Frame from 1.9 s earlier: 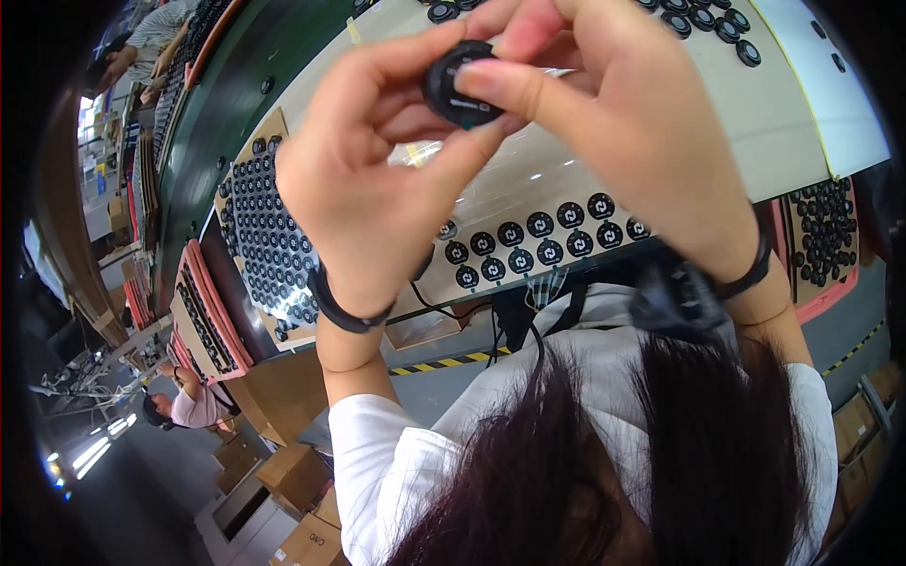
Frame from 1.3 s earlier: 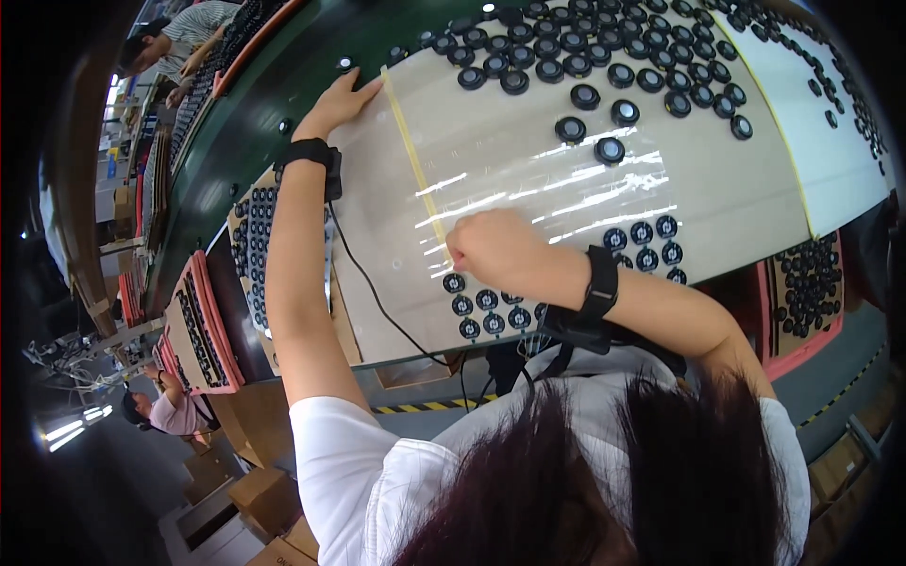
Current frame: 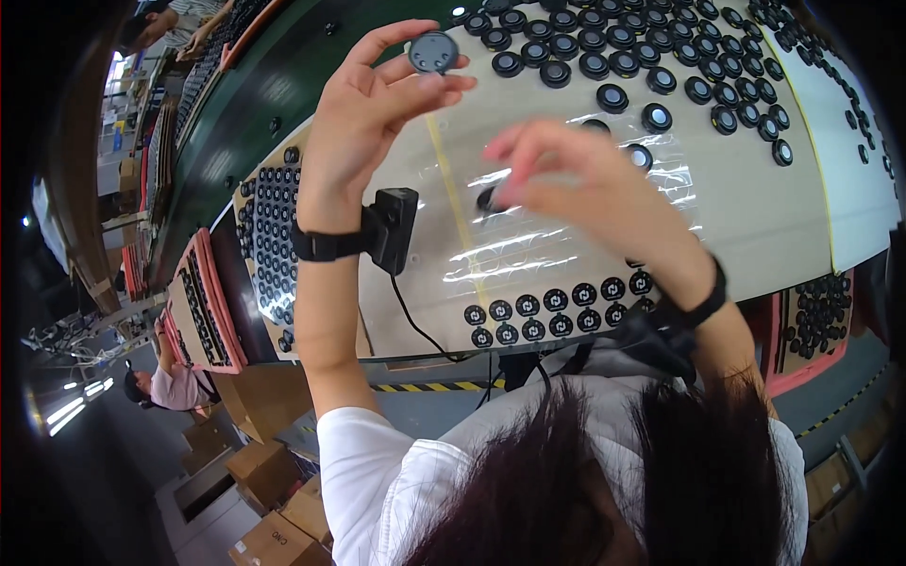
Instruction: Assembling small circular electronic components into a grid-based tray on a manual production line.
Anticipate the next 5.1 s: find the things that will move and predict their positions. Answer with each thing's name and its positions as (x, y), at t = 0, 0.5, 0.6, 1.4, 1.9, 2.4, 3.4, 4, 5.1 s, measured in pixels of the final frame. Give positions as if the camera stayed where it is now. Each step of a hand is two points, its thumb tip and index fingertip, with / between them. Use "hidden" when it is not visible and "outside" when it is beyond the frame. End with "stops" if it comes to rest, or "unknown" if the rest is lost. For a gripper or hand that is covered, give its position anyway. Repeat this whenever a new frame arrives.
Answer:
round black plastic housing: (432, 52) (520, 152) (538, 188) (573, 210) (584, 201) (589, 212) (586, 200) (502, 84) hidden
round black plastic housing: (595, 130) (595, 130) (595, 130) (595, 130) (595, 130) (595, 130) (595, 130) (595, 130) (614, 146)
round black logo sticker: (493, 200) (581, 137) (588, 143) (596, 226) (610, 223) (603, 216) (593, 210) (506, 85) hidden
round black logo sticker: (665, 248) (665, 248) (665, 248) (665, 248) (665, 248) (665, 248) (665, 248) (665, 248) (670, 203)
left hand: (431, 67)/(433, 31) (533, 174)/(522, 128) (543, 190)/(538, 157) (588, 251)/(568, 183) (592, 243)/(581, 160) (590, 239)/(587, 167) (574, 224)/(583, 154) (502, 107)/(512, 63) (616, 157)/(615, 130)
right hand: (510, 195)/(521, 189) (603, 130)/(618, 140) (606, 141)/(622, 152) (616, 211)/(644, 226) (634, 209)/(664, 222) (631, 201)/(664, 216) (609, 207)/(644, 221) (669, 187)/(672, 159) (677, 218)/(682, 210)

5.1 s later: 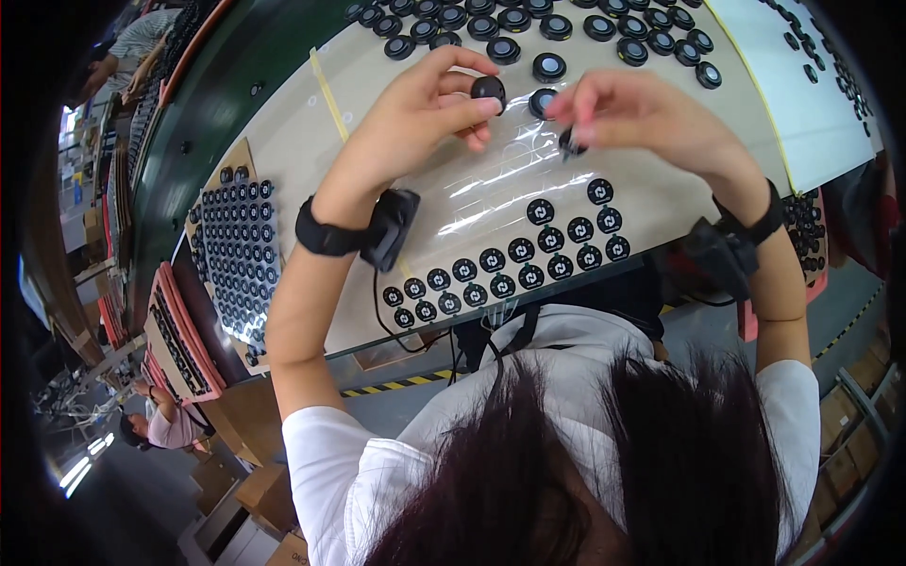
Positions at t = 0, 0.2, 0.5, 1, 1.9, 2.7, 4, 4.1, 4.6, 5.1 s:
round black plastic housing: (488, 95) (494, 109) (446, 130) (412, 151) (401, 156) (438, 166) (515, 221) (507, 219) (264, 56) hidden
round black logo sticker: (572, 141) (548, 92) (480, 120) (420, 150) (408, 153) (443, 168) hidden hidden hidden hidden
left hand: (498, 107)/(500, 83) (499, 140)/(504, 88) (477, 170)/(430, 94) (461, 171)/(383, 121) (450, 178)/(367, 121) (460, 179)/(391, 136) (496, 244)/(475, 181) (490, 231)/(467, 171) (272, 52)/(261, 41) (436, 61)/(439, 36)
right hand: (582, 155)/(587, 146) (618, 141)/(582, 106) (476, 95)/(494, 107) (465, 203)/(479, 177) (387, 124)/(434, 144) (444, 158)/(493, 163) (542, 236)/(522, 176) (535, 241)/(514, 182) (565, 190)/(561, 178) (549, 211)/(556, 194)

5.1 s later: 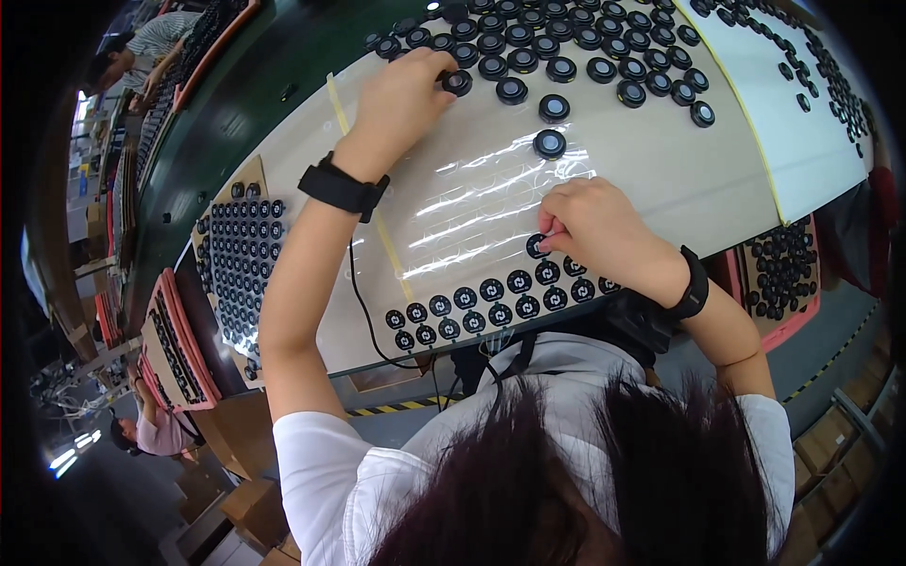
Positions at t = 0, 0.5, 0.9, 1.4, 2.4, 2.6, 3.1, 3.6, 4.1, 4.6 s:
round black plastic housing: (456, 82) (459, 83) (426, 155) (412, 212) (409, 222) (407, 212) (380, 41) hidden hidden hidden
round black logo sticker: (538, 245) (536, 270) (524, 147) (478, 179) (447, 178) (443, 175) (381, 35) hidden hidden hidden
round black logo sticker: (577, 234) (577, 234) (577, 234) (577, 234) (577, 234) (577, 234) (577, 234) (587, 224) (610, 250) (638, 155)
left hand: (449, 95)/(453, 70) (472, 94)/(481, 67) (474, 156)/(467, 95) (490, 200)/(455, 121) (477, 203)/(424, 140) (472, 195)/(422, 134) (354, 42)/(357, 19) (404, 72)/(402, 49) (510, 205)/(511, 136) (555, 179)/(554, 141)
right hand: (549, 244)/(556, 227) (546, 255)/(556, 242) (544, 140)/(562, 144) (522, 209)/(543, 199) (441, 151)/(474, 158) (447, 168)/(484, 170) (585, 194)/(588, 152) (593, 237)/(593, 204) (613, 239)/(618, 226) (646, 146)/(652, 142)

